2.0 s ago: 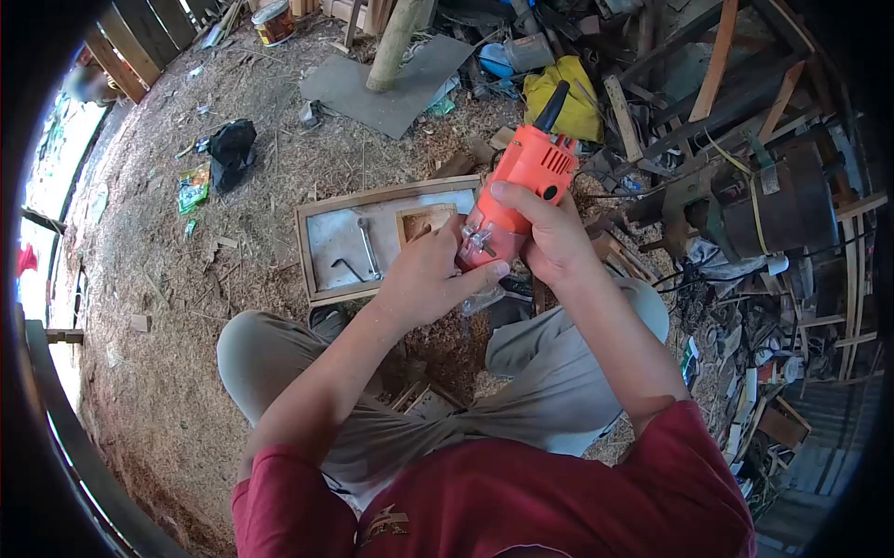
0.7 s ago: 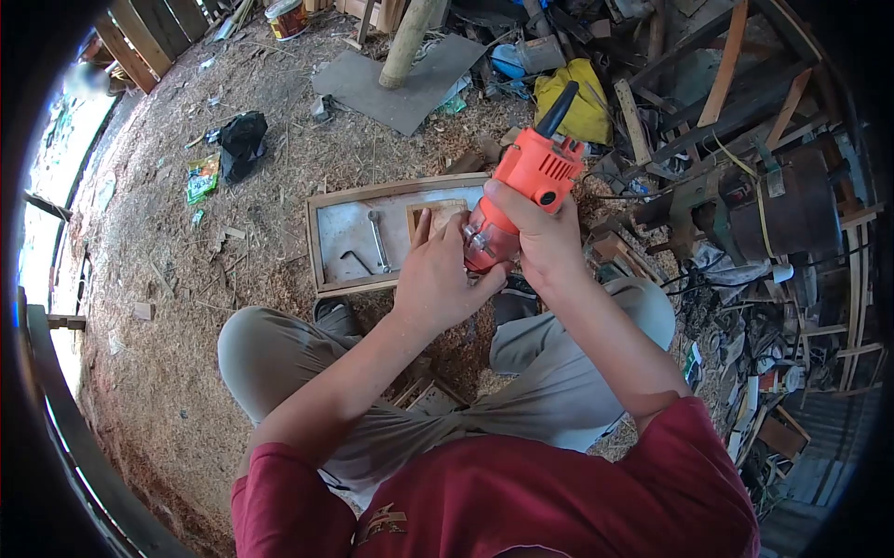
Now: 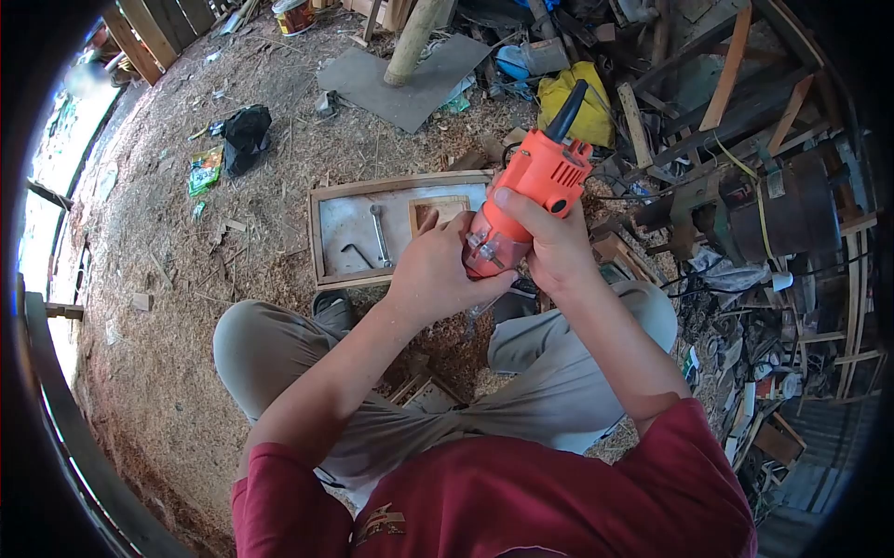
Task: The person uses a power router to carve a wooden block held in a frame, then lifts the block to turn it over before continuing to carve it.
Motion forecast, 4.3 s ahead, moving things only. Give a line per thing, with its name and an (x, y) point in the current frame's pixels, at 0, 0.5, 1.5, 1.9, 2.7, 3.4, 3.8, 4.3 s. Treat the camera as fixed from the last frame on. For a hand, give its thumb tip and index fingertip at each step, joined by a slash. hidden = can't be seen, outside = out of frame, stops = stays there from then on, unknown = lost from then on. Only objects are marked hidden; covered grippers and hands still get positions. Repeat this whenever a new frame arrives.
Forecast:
orange power router: (527, 202) (519, 206) (527, 205) (526, 206) (557, 197) (552, 194) (560, 195) (529, 215)
left hand: (509, 279)/(475, 232) (505, 288)/(472, 244) (507, 279)/(475, 226) (513, 287)/(478, 234) (507, 291)/(455, 189) (510, 269)/(459, 197) (501, 276)/(479, 189) (513, 303)/(504, 251)
right hand: (500, 192)/(511, 171) (496, 201)/(505, 180) (500, 189)/(516, 171) (499, 190)/(516, 172) (600, 144)/(572, 148) (584, 143)/(556, 149) (591, 144)/(570, 144) (519, 197)/(526, 156)

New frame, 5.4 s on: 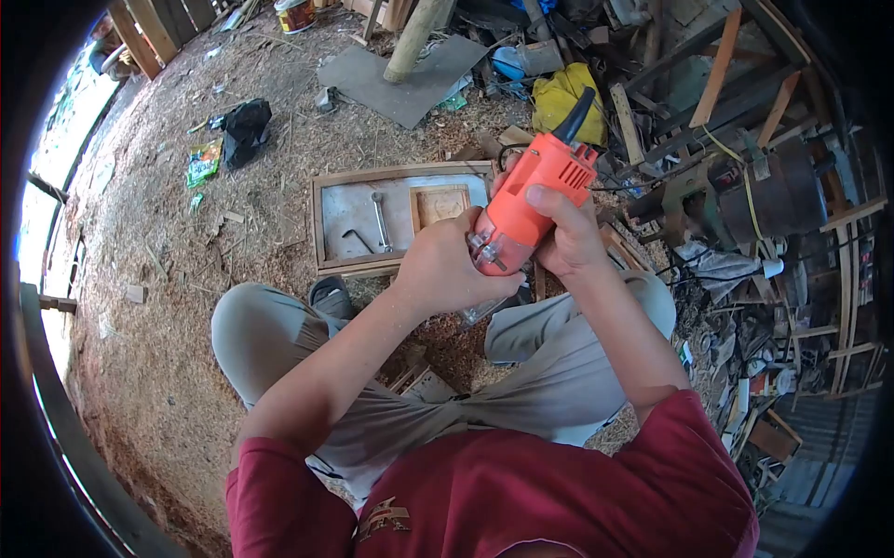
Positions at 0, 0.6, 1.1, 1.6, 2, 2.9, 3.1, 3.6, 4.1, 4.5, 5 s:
orange power router: (531, 205) (522, 208) (527, 198) (531, 203) (542, 202) (541, 190) (565, 184) (546, 178) (539, 177) (512, 182) (497, 198)
left hand: (514, 285)/(483, 229) (509, 285)/(480, 239) (512, 277)/(475, 220) (517, 288)/(498, 232) (525, 285)/(503, 229) (522, 285)/(498, 232) (456, 190)/(466, 189) (348, 132)/(403, 139) (317, 127)/(378, 128) (314, 120)/(376, 125) (308, 120)/(365, 122)
right hand: (530, 191)/(520, 154) (523, 197)/(511, 160) (516, 192)/(519, 148) (523, 199)/(520, 158) (533, 205)/(534, 148) (523, 206)/(526, 152) (582, 147)/(560, 132) (576, 138)/(520, 145) (528, 164)/(504, 162) (497, 194)/(482, 179) (483, 216)/(469, 198)

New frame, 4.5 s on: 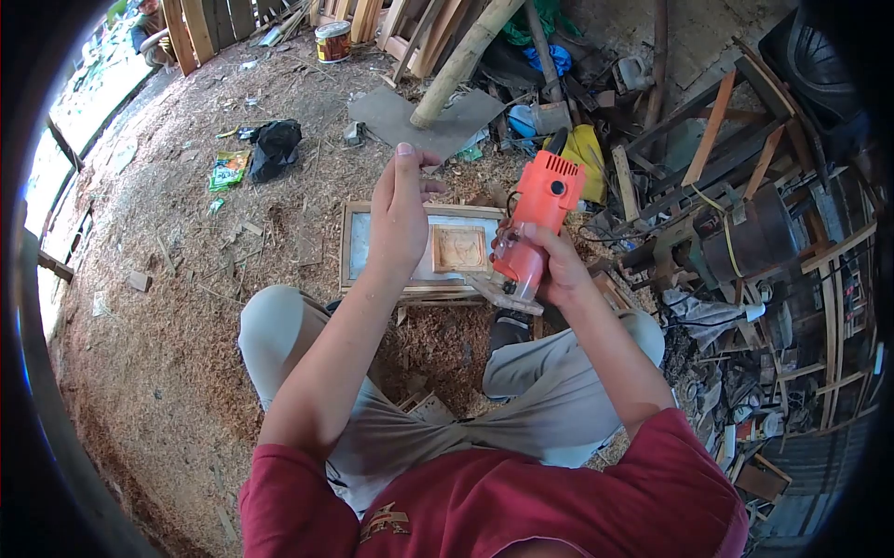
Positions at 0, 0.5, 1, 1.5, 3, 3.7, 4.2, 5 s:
orange power router: (536, 220) (525, 231) (526, 233) (562, 207) (498, 230) stops
left hand: (401, 144)/(439, 160) (394, 143)/(430, 156) (402, 144)/(429, 156) (432, 164)/(437, 172) (446, 267)/(441, 217) stops
right hand: (525, 228)/(511, 217) (513, 244)/(500, 231) (523, 224)/(511, 223) (542, 198)/(546, 190) (476, 236)/(486, 213) stops

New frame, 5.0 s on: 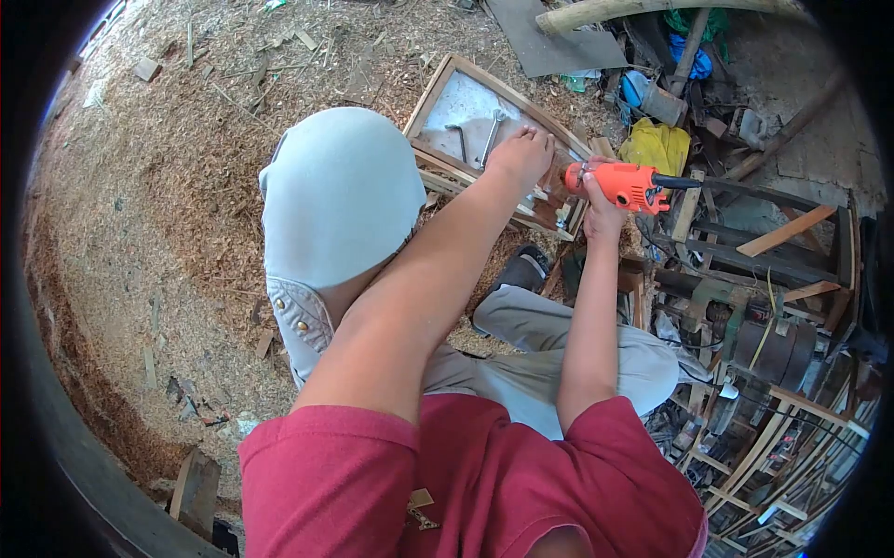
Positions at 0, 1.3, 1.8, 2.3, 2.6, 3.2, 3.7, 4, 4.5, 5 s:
orange power router: (608, 184) (604, 238) (594, 242) (580, 248) (577, 249) (572, 251) (575, 253) (586, 253) (605, 270) (607, 280)
square carved wooden block: (549, 177) (582, 195) stops
left hand: (523, 178)/(547, 132) (646, 173)/(615, 157) (633, 221)/(618, 193) (627, 241)/(621, 206) (622, 233)/(618, 196) (622, 234)/(618, 201) (641, 222)/(617, 185) (656, 221)/(631, 182) (689, 253)/(663, 207) (692, 279)/(674, 222)
right hand: (585, 175)/(607, 161) (589, 237)/(592, 226) (562, 250)/(569, 226) (538, 254)/(549, 228) (537, 257)/(547, 235) (532, 255)/(542, 238) (530, 267)/(536, 233) (540, 278)/(546, 237) (552, 281)/(561, 247) (553, 292)/(561, 246)

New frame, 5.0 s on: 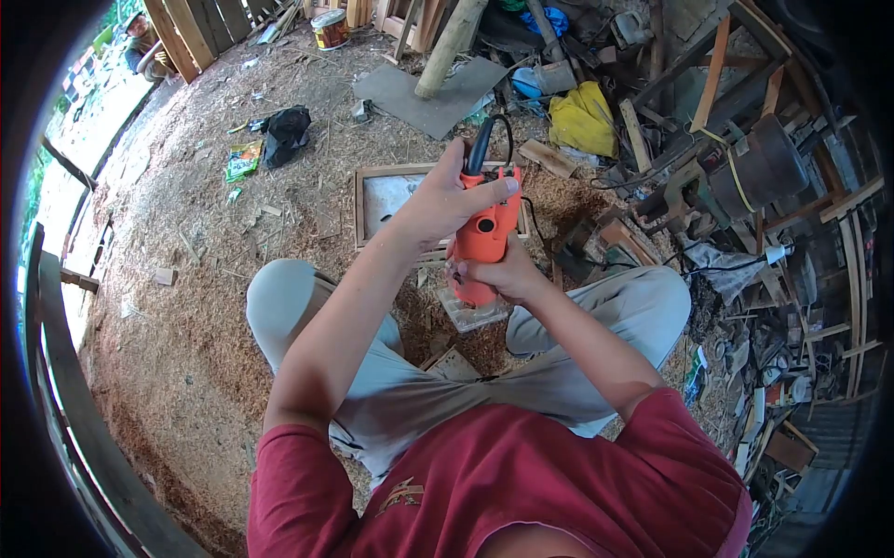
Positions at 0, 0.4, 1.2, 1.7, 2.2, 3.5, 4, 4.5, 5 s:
orange power router: (482, 237) (520, 173) (554, 160) (563, 153) (563, 143) (531, 140) (517, 143) stops
square carved wooden block: (461, 198) (461, 198) (473, 190) (483, 164) (477, 155) (470, 163) (466, 162) stops
left hand: (518, 185)/(492, 163) (559, 105)/(518, 83) (465, 235)/(463, 182) (471, 196)/(467, 151) (469, 178)/(463, 140) (469, 196)/(466, 150) stops
right hand: (459, 272)/(455, 240) (491, 200)/(488, 181) (541, 169)/(543, 145) (551, 155)/(554, 134) (547, 145)/(549, 125) (510, 146)/(519, 127) (498, 152)/(503, 134) stops

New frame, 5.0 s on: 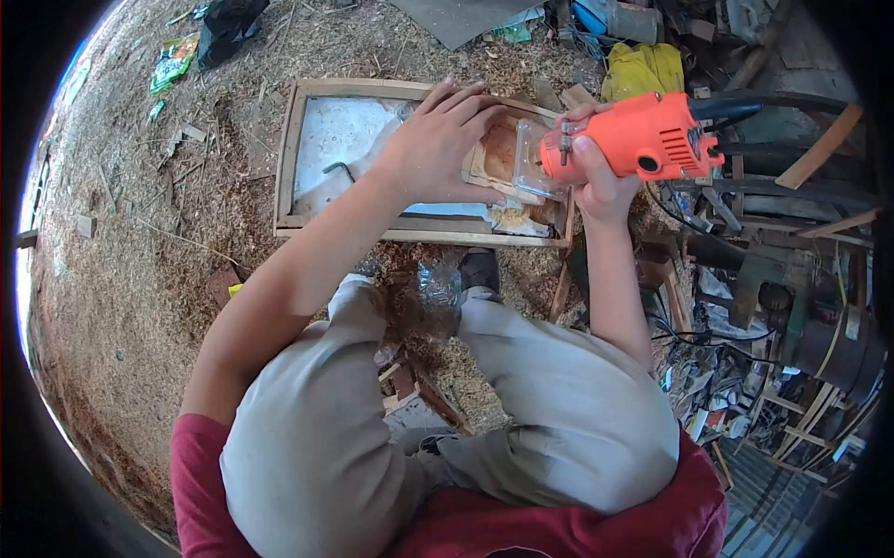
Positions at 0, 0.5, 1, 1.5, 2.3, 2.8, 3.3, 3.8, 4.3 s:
orange power router: (619, 142) (606, 134) stops
left hand: (499, 195)/(498, 104) (498, 194)/(491, 106) (495, 193)/(490, 103) (495, 192)/(492, 106) (492, 195)/(482, 103) stops
right hand: (576, 140)/(596, 107) (574, 129)/(590, 99) (570, 130)/(588, 99) (565, 129)/(585, 100) (560, 128)/(580, 96) (553, 133)/(569, 104) stops

